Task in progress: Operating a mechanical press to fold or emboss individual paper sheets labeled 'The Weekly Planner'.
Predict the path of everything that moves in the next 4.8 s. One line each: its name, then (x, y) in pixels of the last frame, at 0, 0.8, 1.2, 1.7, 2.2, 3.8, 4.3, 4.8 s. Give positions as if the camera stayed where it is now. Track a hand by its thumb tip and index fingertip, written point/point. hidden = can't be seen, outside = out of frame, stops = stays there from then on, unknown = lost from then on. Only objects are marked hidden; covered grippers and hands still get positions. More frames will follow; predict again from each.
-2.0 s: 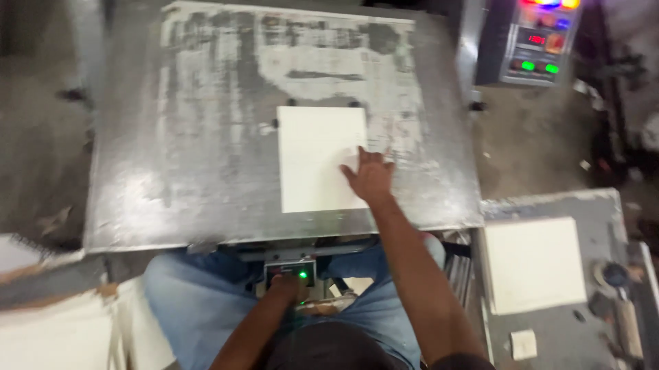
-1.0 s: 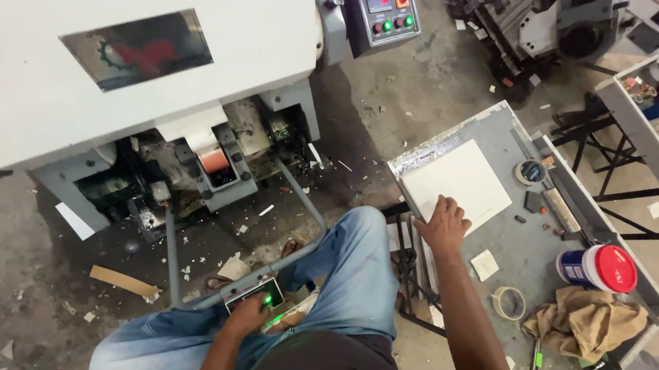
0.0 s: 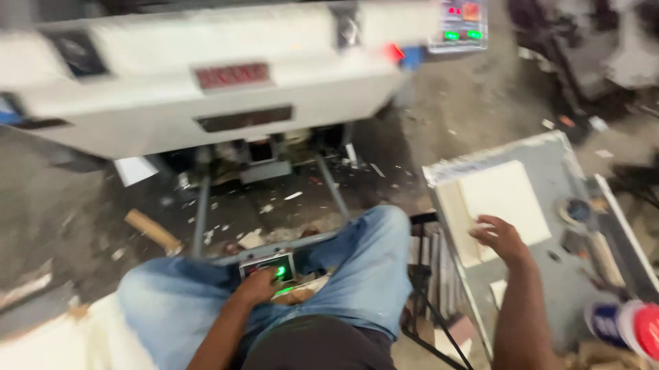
cream weekly planner sheet: (253, 33) (253, 33) (262, 154) (277, 166) (272, 183) (105, 228) outside outside
cream weekly planner sheet: (502, 209) (505, 209) (506, 211) (513, 229) (509, 222) hidden hidden hidden
left hand: (281, 284)/(278, 275) (279, 259)/(278, 249) (277, 164)/(271, 150) (279, 129)/(271, 120) (279, 141)/(273, 132) (109, 294)/(129, 286) outside outside
right hand: (474, 232)/(478, 220) (469, 229)/(481, 222) (469, 232)/(480, 225) (477, 255)/(486, 247) (475, 257)/(469, 246) unknown

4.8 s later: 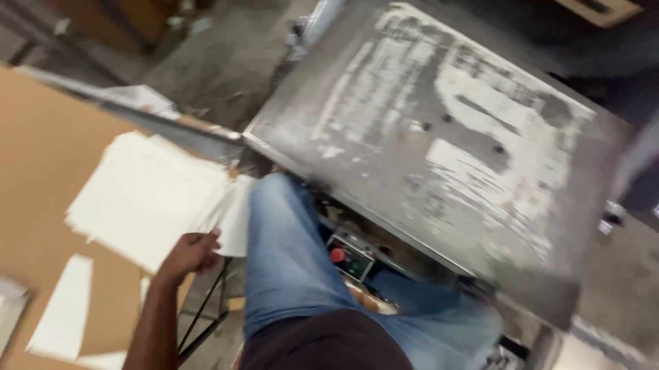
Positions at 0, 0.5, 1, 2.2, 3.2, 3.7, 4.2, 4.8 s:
cream weekly planner sheet: hidden (434, 224) (435, 233) (459, 213) (467, 208) (464, 202) (453, 188) (447, 190)
left hand: (219, 232)/(219, 250) (408, 236)/(410, 254) (409, 255)/(414, 261) (409, 194)/(414, 182) (413, 181)/(418, 167) (422, 190)/(414, 192) (412, 202)/(412, 191) (407, 214)/(407, 187)
right hand: (623, 348)/(624, 344) (436, 283)/(438, 267) (458, 282)/(451, 272) (493, 240)/(507, 231) (537, 257)/(536, 244) (491, 252)/(488, 246) (478, 235)/(472, 230) (481, 223)/(485, 220)

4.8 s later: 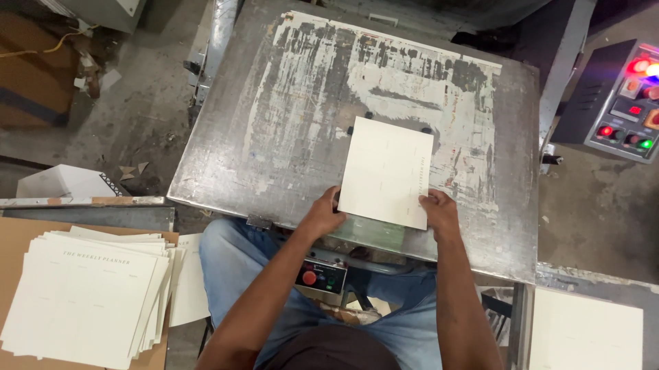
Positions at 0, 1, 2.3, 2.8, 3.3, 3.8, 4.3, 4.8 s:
cream weekly planner sheet: (386, 173) (389, 180) hidden hidden hidden (417, 29) (417, 29) (378, 154)
left hand: (346, 215)/(339, 187) (333, 295)/(333, 290) (322, 285)/(328, 274) (326, 288)/(333, 272) (326, 285)/(330, 269) (328, 284)/(332, 268) (347, 222)/(345, 218) (375, 155)/(372, 140)
right hand: (421, 198)/(425, 193) (409, 203)/(431, 194) (499, 245)/(521, 235) (523, 325)/(556, 317) (541, 330)/(549, 318) (534, 334)/(545, 322) (533, 321)/(543, 315) (533, 317)/(544, 312)

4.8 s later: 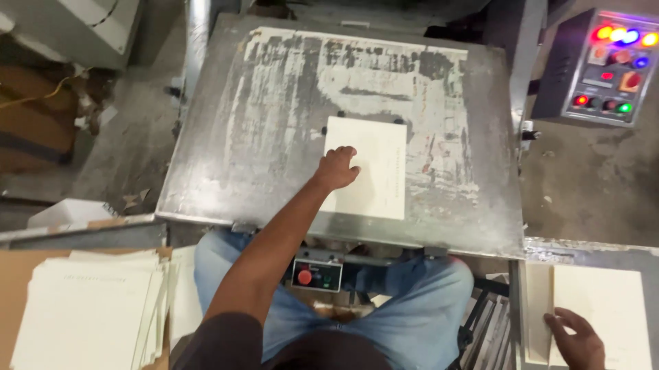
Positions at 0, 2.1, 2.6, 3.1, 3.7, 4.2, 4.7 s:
cream weekly planner sheet: (364, 168) (309, 186) (94, 279) (81, 316) (81, 316) (81, 316) hidden
cream weekly planner sheet: (599, 319) hidden hidden hidden (330, 217) (340, 212) (318, 189)
left hand: (358, 169)/(354, 155) (268, 228)/(278, 226) (91, 325)/(99, 321) (133, 298)/(147, 308) (309, 248)/(322, 252) (316, 263)/(318, 269) (270, 176)/(272, 168)

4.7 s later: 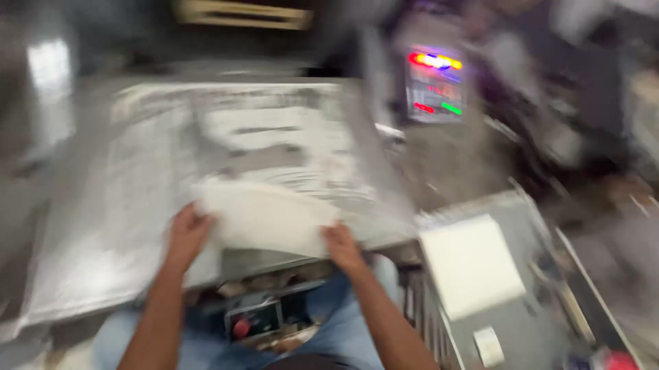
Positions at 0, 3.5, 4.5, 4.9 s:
cream weekly planner sheet: (268, 217) (261, 227) (291, 201) (282, 199)
left hand: (216, 221)/(215, 213) (211, 206)/(216, 185) (265, 248)/(260, 237) (259, 243)/(247, 227)
right hand: (327, 234)/(325, 232) (305, 221)/(295, 208) (332, 225)/(329, 220) (325, 220)/(321, 218)

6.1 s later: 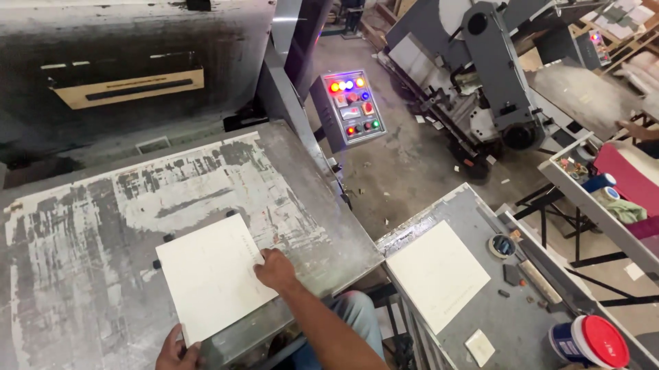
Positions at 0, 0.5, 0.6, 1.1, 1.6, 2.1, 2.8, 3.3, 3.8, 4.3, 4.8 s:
cream weekly planner sheet: (216, 277) (216, 284) (216, 284) (217, 284) (243, 284) (244, 272) (251, 264) hidden hidden hidden (179, 178)
cream weekly planner sheet: (439, 275) (439, 275) (439, 275) (439, 275) (439, 275) (439, 275) (439, 275) (439, 275) (432, 265) stops
left hand: (196, 340)/(177, 328) (199, 348)/(176, 331) (199, 348)/(178, 330) (199, 348)/(179, 335) (210, 368)/(202, 353) outside outside outside outside outside outside
right hand: (255, 266)/(261, 253) (249, 258)/(259, 243) (249, 257)/(260, 243) (251, 258)/(262, 245) (274, 262)/(282, 247) (259, 267)/(260, 242) (252, 254)/(266, 226) (313, 259)/(316, 243) (404, 293)/(420, 267) (421, 286)/(423, 271) (421, 283)/(420, 273)

